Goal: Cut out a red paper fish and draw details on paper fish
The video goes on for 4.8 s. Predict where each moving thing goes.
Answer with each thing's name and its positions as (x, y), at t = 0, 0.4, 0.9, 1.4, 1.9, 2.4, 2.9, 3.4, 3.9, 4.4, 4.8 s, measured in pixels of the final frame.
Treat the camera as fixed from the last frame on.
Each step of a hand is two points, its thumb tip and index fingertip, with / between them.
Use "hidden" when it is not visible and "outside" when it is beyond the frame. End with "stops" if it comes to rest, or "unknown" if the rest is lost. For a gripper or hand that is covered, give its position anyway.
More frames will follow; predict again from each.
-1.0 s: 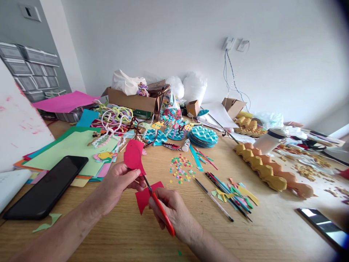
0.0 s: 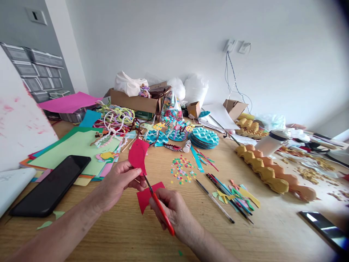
red paper fish cutout: (137, 156) (138, 157) (139, 159) (139, 159) (140, 160) (141, 160) (142, 161) (143, 161) (143, 161) (144, 162) (140, 165)

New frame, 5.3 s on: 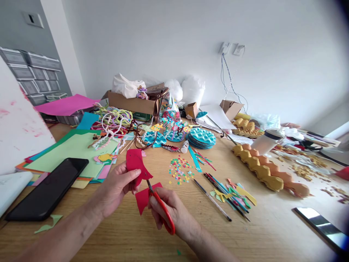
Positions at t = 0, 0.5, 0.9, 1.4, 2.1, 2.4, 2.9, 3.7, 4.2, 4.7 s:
left hand: (145, 169)/(143, 175) (148, 174)/(148, 175) (149, 174)/(150, 174) (150, 175)/(150, 174) (149, 175)/(149, 175) stops

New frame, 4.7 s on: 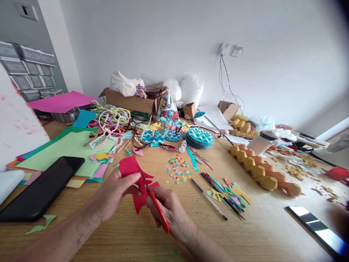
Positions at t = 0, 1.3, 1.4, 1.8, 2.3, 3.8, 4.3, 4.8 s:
left hand: (146, 175)/(145, 176) (146, 173)/(143, 176) (146, 173)/(143, 176) (145, 176)/(142, 177) (144, 172)/(137, 178) (146, 174)/(139, 180) stops

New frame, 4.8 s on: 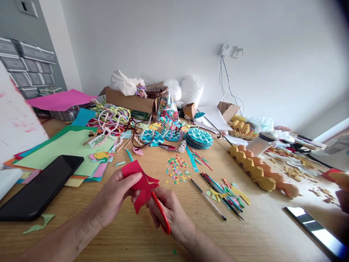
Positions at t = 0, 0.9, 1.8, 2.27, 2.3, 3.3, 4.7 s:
red paper fish cutout: (137, 175) (136, 178) (135, 180) (135, 179) (135, 179) (136, 182) (136, 182)

